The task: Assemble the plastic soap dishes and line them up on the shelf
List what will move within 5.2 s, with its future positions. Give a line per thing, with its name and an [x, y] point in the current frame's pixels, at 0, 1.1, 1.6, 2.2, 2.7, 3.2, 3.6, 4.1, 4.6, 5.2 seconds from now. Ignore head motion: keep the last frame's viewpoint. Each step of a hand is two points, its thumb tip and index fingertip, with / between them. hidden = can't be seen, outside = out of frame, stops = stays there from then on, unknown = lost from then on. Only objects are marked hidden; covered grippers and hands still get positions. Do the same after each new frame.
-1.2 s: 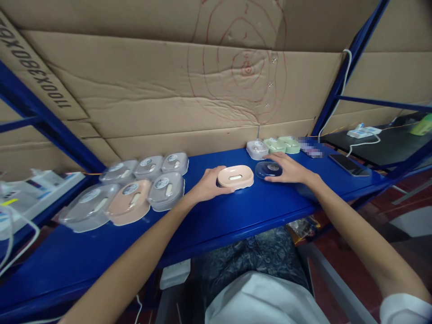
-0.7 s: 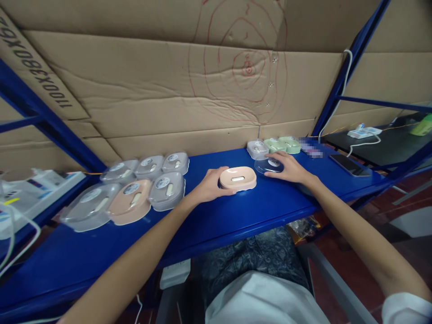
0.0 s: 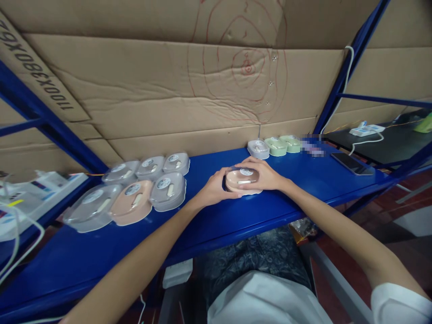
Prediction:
right hand: [239, 188]/[234, 167] [239, 192]/[233, 171] [240, 193]/[232, 171] [239, 194]/[232, 171] [238, 193]/[233, 171] [238, 191]/[234, 169] [245, 168]/[240, 169] [244, 169]/[242, 173] [244, 168]/[245, 174] [244, 168]/[247, 173]

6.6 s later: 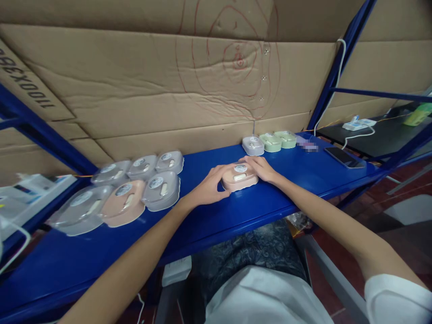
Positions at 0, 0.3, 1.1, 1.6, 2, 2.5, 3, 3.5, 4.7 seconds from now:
peach soap dish: [240, 178] [238, 174] [234, 160] [235, 152] stops
clear lid with sticker: [239, 173] [238, 170] [234, 157] [235, 148] stops
gray soap dish: [161, 193] [161, 193] [161, 193] [161, 193] [161, 193] [161, 193] [161, 193] [175, 186] [231, 185]
clear lid with sticker: [161, 187] [161, 187] [161, 187] [161, 187] [161, 187] [161, 187] [171, 184] [181, 181] [232, 179]
left hand: [231, 191]/[237, 166] [232, 188]/[235, 164] [232, 171]/[230, 156] [236, 160]/[232, 150] [238, 157]/[234, 146] [240, 158]/[234, 142] [197, 172]/[186, 160] [188, 199]/[185, 184] [233, 198]/[231, 171]
right hand: [244, 156]/[239, 164] [259, 142]/[245, 157] [260, 145]/[252, 156] [250, 166]/[250, 168] [250, 167]/[249, 168] [250, 167]/[250, 168] [250, 167]/[250, 168] [249, 167]/[250, 168] [234, 200]/[228, 170]

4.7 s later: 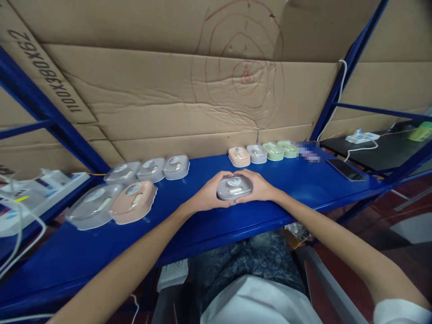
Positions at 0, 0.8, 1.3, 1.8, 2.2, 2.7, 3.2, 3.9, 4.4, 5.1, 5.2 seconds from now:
gray soap dish: [235, 189] [236, 188] [238, 189] [237, 190] [237, 189] [231, 190] [232, 190] [232, 189] [233, 188] [237, 179] [237, 178]
clear lid with sticker: [235, 184] [262, 166] [262, 172] stops
left hand: [235, 203]/[235, 177] [235, 206]/[231, 165] [235, 206]/[234, 171] [235, 206]/[234, 173] [234, 208]/[235, 175] [234, 206]/[235, 174] [234, 206]/[232, 172] [233, 206]/[231, 171] [233, 205]/[230, 170] [233, 204]/[228, 166] [234, 204]/[228, 166]
right hand: [236, 205]/[231, 175] [257, 177]/[259, 161] [259, 183]/[262, 164] [259, 184]/[260, 165] [257, 183]/[259, 162] [233, 208]/[227, 177] [232, 207]/[227, 181] [232, 206]/[229, 182] [232, 205]/[231, 182] [235, 192]/[238, 174] [235, 192]/[238, 174]

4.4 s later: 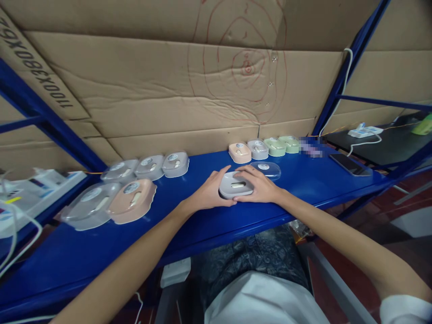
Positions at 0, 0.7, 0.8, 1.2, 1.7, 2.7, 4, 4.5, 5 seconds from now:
gray soap dish: [236, 185] [238, 176] [239, 176] [239, 176] [238, 174] [241, 172] [237, 183] stops
left hand: [235, 203]/[231, 167] [235, 201]/[229, 163] [235, 201]/[229, 163] [235, 201]/[228, 163] [237, 201]/[229, 160] [236, 202]/[231, 163] [237, 200]/[236, 174] [238, 200]/[236, 174] [238, 202]/[237, 180]
right hand: [234, 203]/[233, 179] [236, 189]/[240, 170] [236, 189]/[240, 171] [236, 190]/[240, 171] [238, 186]/[239, 170] [240, 182]/[240, 170] [236, 194]/[233, 180] [236, 199]/[233, 179] [235, 199]/[234, 182]

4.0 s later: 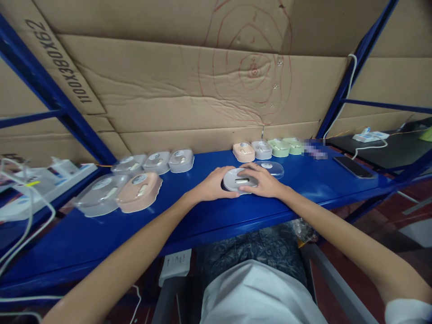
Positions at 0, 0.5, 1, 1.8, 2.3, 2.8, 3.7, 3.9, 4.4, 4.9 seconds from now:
clear lid with sticker: [271, 168] [271, 168] [271, 168] [261, 167] [265, 158] [247, 178] stops
left hand: [239, 196]/[239, 172] [240, 196]/[239, 171] [240, 198]/[240, 177] [235, 196]/[235, 171] [237, 196]/[236, 167] [242, 199]/[235, 164] [243, 199]/[239, 168] stops
right hand: [239, 190]/[237, 177] [239, 195]/[236, 176] [238, 195]/[237, 179] [254, 172]/[255, 162] [255, 162]/[257, 155] [246, 184]/[243, 170] [242, 190]/[237, 174] stops

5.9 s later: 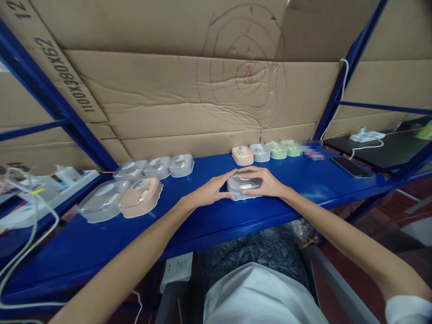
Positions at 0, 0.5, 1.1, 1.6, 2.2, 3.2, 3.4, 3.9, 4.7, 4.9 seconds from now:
gray soap dish: [244, 187] [244, 187] [245, 187] [245, 188] [247, 187] [246, 186] [240, 182] [228, 174] [226, 160] [226, 160]
clear lid with sticker: [245, 182] [245, 182] [246, 182] [245, 182] [247, 182] [246, 181] [240, 177] [227, 170] [225, 156] [226, 155]
left hand: [238, 197]/[240, 171] [239, 198]/[242, 171] [239, 198]/[242, 171] [242, 203]/[240, 171] [244, 201]/[241, 167] [229, 197]/[247, 172] [228, 194]/[240, 169] [226, 186]/[224, 170] [221, 168]/[222, 157] [224, 167]/[223, 157]
right hand: [242, 193]/[235, 176] [242, 193]/[235, 177] [242, 195]/[235, 177] [242, 189]/[235, 176] [247, 171]/[240, 171] [254, 159]/[245, 169] [258, 158]/[249, 164] stops

